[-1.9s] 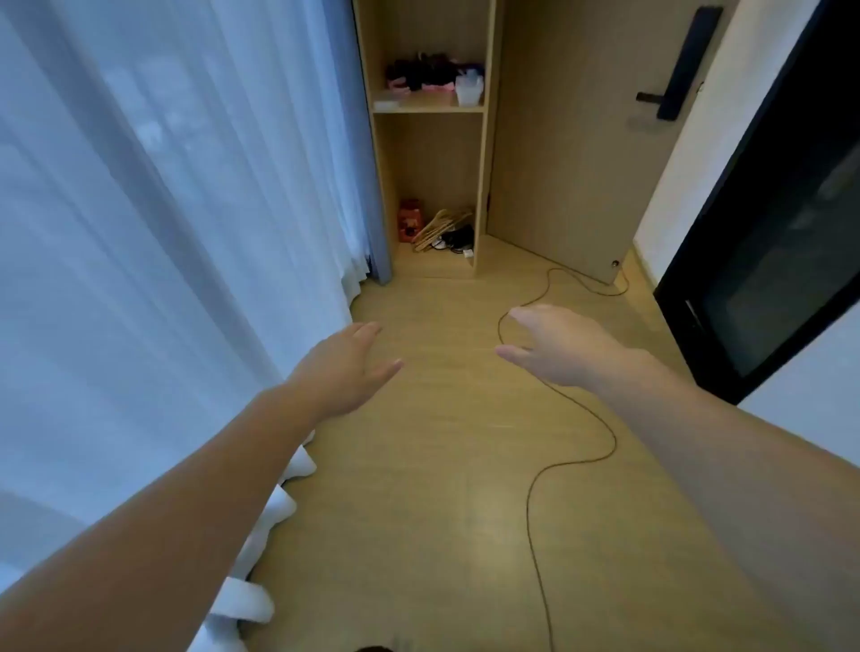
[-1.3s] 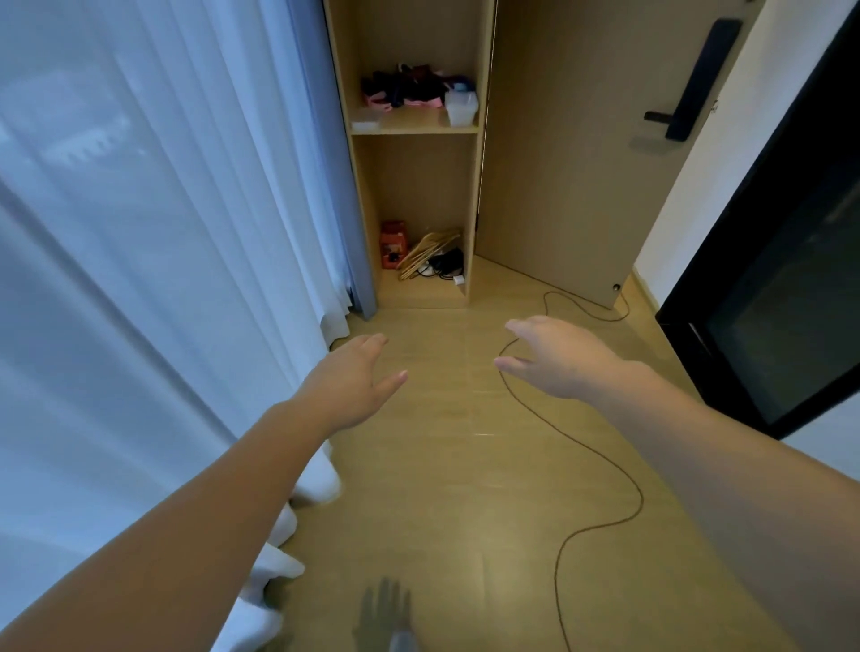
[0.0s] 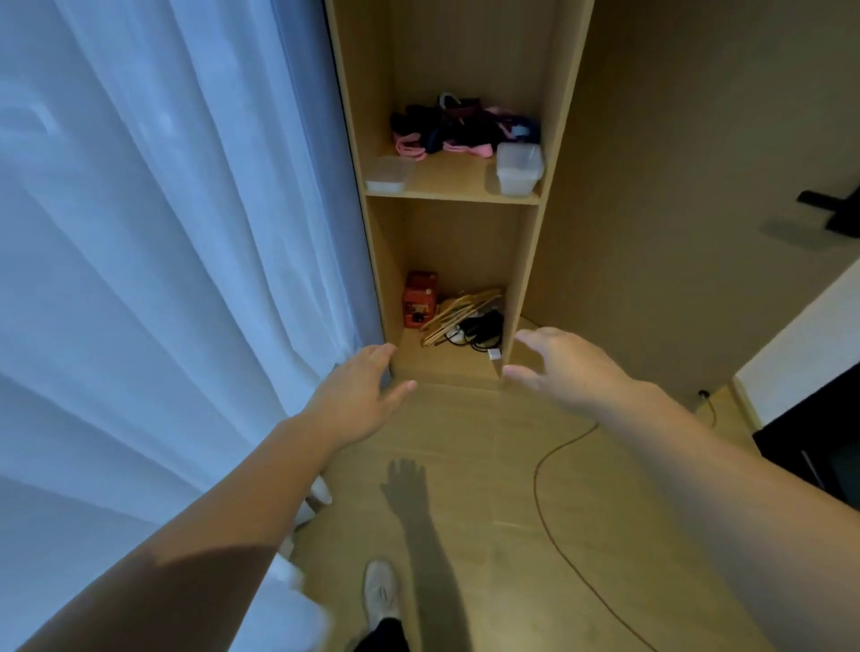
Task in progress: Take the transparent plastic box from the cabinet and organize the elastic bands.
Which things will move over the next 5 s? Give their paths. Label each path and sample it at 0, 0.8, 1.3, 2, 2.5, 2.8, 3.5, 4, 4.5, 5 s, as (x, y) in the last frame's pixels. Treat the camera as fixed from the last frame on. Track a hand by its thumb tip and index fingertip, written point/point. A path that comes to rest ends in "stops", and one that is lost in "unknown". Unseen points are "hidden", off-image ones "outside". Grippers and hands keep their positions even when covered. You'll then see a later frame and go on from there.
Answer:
transparent plastic box: (519, 164) (519, 164) (519, 164) (519, 164) (519, 156) (523, 153) (516, 127) (472, 113) (444, 144) (449, 151)
left hand: (416, 380)/(397, 340) (388, 224)/(384, 204) (421, 168)/(410, 154) (434, 139)/(427, 127) (463, 143)/(463, 133) (482, 141)/(483, 134) (491, 112)/(496, 116) (460, 97)/(467, 99) (424, 136)/(429, 132) (430, 154)/(433, 147)
right hand: (505, 367)/(515, 331) (444, 219)/(459, 204) (465, 156)/(473, 145) (474, 134)/(482, 126) (495, 149)/(509, 157) (501, 156)/(505, 157) (499, 141)/(500, 138) (487, 93)/(491, 93) (464, 140)/(464, 142) (469, 151)/(467, 155)

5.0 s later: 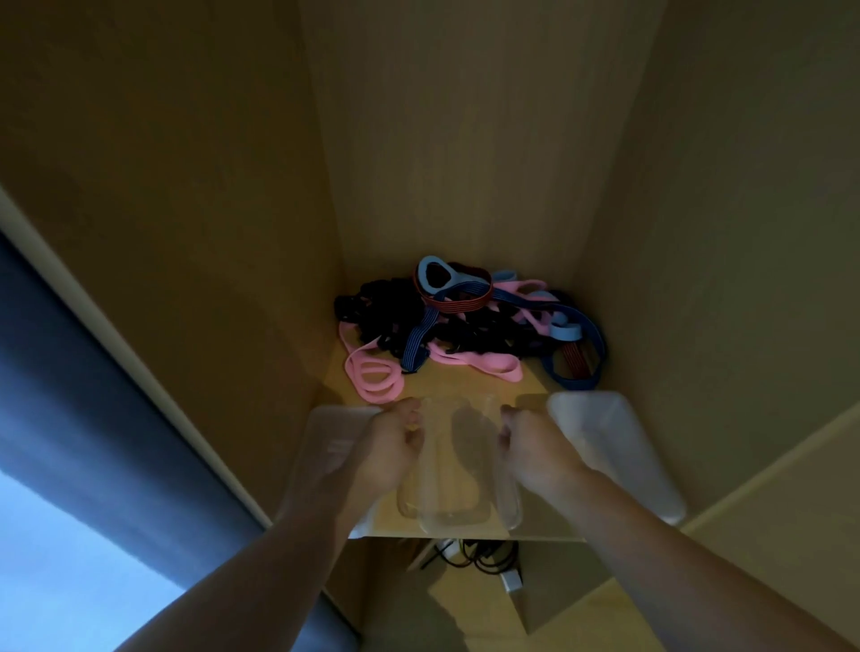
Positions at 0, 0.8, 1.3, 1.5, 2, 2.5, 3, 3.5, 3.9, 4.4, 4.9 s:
transparent plastic box: (465, 461) (613, 444) (589, 426) stops
red striped elastic strap: (456, 304) (456, 304) (456, 304) (456, 304) (444, 311) (483, 257) (523, 233) (538, 185) (481, 181) (475, 134) (436, 102)
blue striped elastic strap: (513, 300) (513, 300) (513, 300) (513, 300) (422, 322) (440, 302) (451, 296) (459, 268) (492, 224) stops
left hand: (418, 431)/(419, 402) (570, 418)/(568, 396) (475, 374)/(481, 355) (442, 359)/(441, 338) (407, 328)/(401, 311) (427, 332)/(420, 298) (406, 322)/(402, 322) (393, 274)/(399, 270) (468, 200)/(468, 193) (493, 174)/(472, 147) (434, 58)/(439, 71)
right hand: (499, 430)/(493, 429) (630, 405)/(626, 398) (529, 376)/(524, 353) (489, 350)/(491, 331) (456, 318)/(452, 313) (512, 256)/(514, 272) (565, 210)/(565, 227) (559, 150)/(554, 174) (481, 126)/(497, 158) (446, 58)/(447, 43) (456, 207)/(453, 197)

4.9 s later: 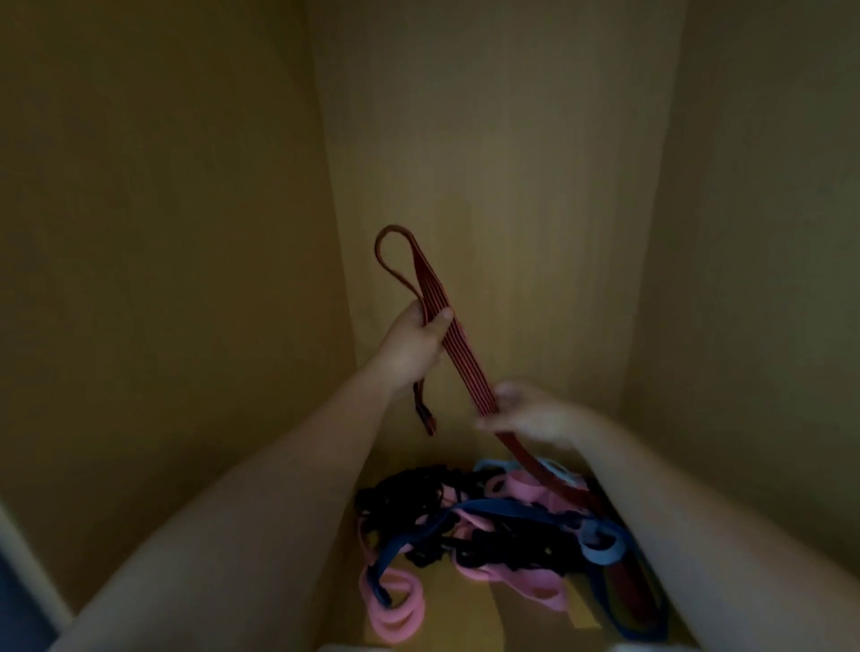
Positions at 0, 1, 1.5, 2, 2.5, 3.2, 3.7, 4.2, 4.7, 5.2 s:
red striped elastic strap: (450, 336) (430, 338) (456, 424) (451, 462) (406, 489) (385, 440) (433, 398) (411, 379) (402, 356) (446, 366)
blue striped elastic strap: (497, 508) (497, 508) (497, 508) (497, 508) (469, 508) (499, 414) (501, 318) (485, 351) (475, 330) (456, 315)
left hand: (447, 307)/(452, 312) (421, 300)/(425, 313) (446, 376)/(458, 401) (445, 424)/(463, 446) (400, 446)/(420, 479) (402, 408)/(410, 437) (465, 367)/(469, 392) (408, 346)/(393, 364) (379, 301)/(380, 330) (458, 297)/(454, 314)
right hand: (473, 426)/(470, 414) (474, 417)/(470, 410) (450, 438)/(450, 434) (458, 465)/(464, 458) (481, 507)/(471, 494) (497, 410)/(497, 420) (480, 309)/(485, 319) (529, 350)/(545, 363) (535, 351)/(547, 355) (464, 330)/(474, 341)

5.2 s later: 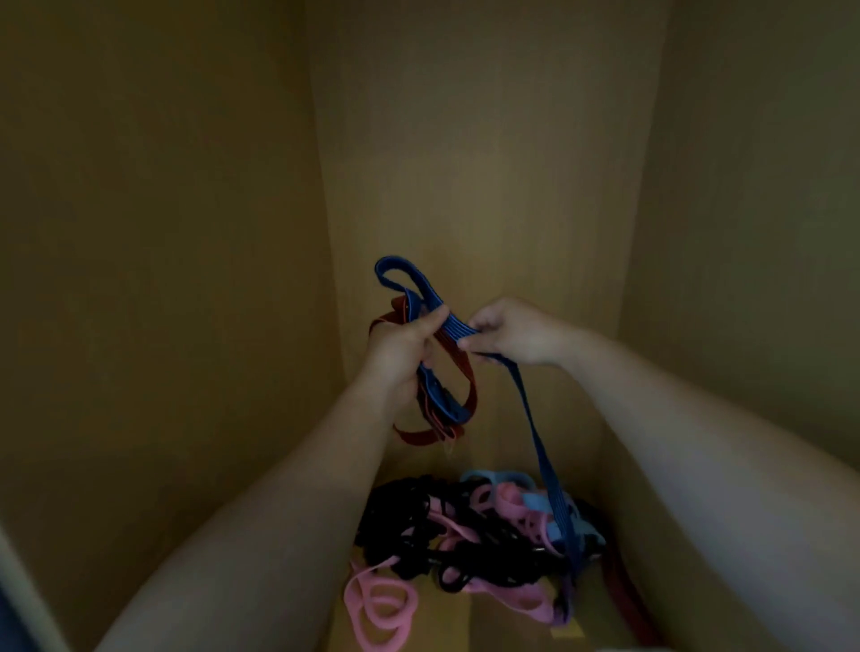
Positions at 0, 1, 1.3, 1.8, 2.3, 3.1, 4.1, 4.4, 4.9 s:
red striped elastic strap: (437, 376) (444, 395) (420, 416) (420, 449) (442, 483) (447, 532) (435, 450) (434, 518) (399, 496)
blue striped elastic strap: (454, 327) (481, 383) (462, 421) (487, 437) (474, 442) (441, 573) (449, 465) (392, 515) (374, 509)
left hand: (449, 308)/(444, 324) (472, 370)/(473, 364) (418, 363)/(421, 382) (446, 404)/(452, 417) (489, 456)/(484, 453) (459, 506)/(437, 499) (445, 493)/(424, 502) (434, 470)/(406, 493) (392, 444)/(382, 466)
right hand: (454, 341)/(464, 352) (492, 374)/(505, 396) (522, 381)/(536, 400) (503, 370)/(492, 386) (459, 350)/(447, 358) (466, 520)/(439, 428) (476, 483)/(471, 474) (505, 493)/(502, 478) (569, 482)/(568, 482)

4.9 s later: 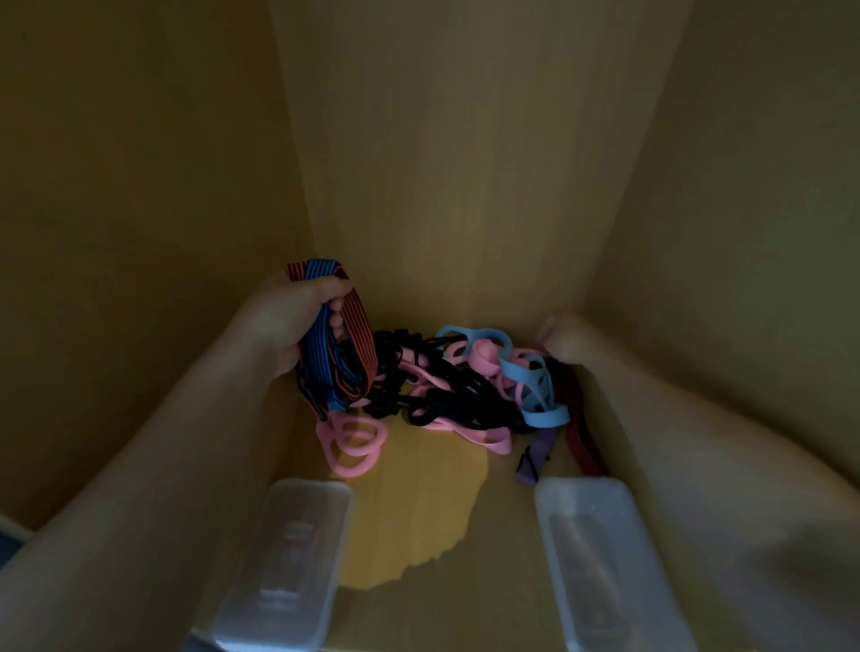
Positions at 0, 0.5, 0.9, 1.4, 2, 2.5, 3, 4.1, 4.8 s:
red striped elastic strap: (357, 336) (401, 375) (423, 352) (405, 224) (463, 208) (338, 206) (386, 246) (344, 293) (407, 300)
blue striped elastic strap: (322, 343) (383, 364) (387, 339) (371, 219) (402, 199) (340, 238) (377, 274) (341, 300) (388, 314)
red striped elastic strap: (582, 437) (581, 444) (574, 341) outside hidden outside (354, 62) (410, 258) (401, 227)
left hand: (350, 283)/(336, 303) (413, 316)/(416, 328) (415, 287)/(423, 308) (404, 148)/(417, 173) (467, 144)/(444, 157) (335, 118)/(320, 125) (406, 153)/(407, 192) (389, 207)/(365, 241) (447, 279)/(440, 279)
right hand: (543, 337)/(541, 339) (559, 396)/(564, 397) (572, 315)/(560, 314) (543, 41)/(527, 31) (441, 35)/(423, 34) (528, 136)/(529, 166) (397, 187)/(420, 219) (491, 229)/(502, 227) (444, 167)/(433, 164)

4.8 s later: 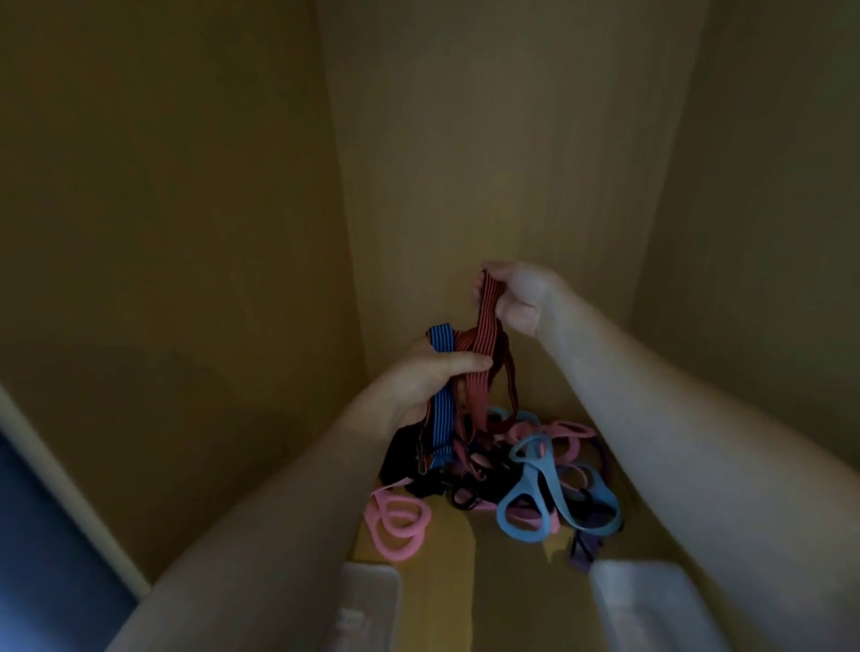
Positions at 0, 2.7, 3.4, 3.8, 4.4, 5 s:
red striped elastic strap: (457, 383) (461, 373) (442, 308) (447, 336) (429, 349) (409, 350)
blue striped elastic strap: (441, 397) (442, 381) (430, 311) (434, 326) (416, 349) (399, 340)
red striped elastic strap: (484, 347) (488, 355) (470, 302) (481, 337) (445, 353) (436, 357)
purple elastic strap: (586, 547) (589, 348) (529, 316) (544, 341) (551, 337) (506, 299)
left hand: (492, 364)/(485, 364) (490, 341)/(477, 363) (482, 257)/(470, 271) (485, 286)/(468, 296) (466, 280)/(464, 303) (444, 294)/(448, 305)
right hand: (483, 270)/(474, 268) (610, 301)/(600, 307) (481, 221)/(497, 197) (467, 259)/(479, 252) (489, 325)/(462, 308) (514, 326)/(495, 295)

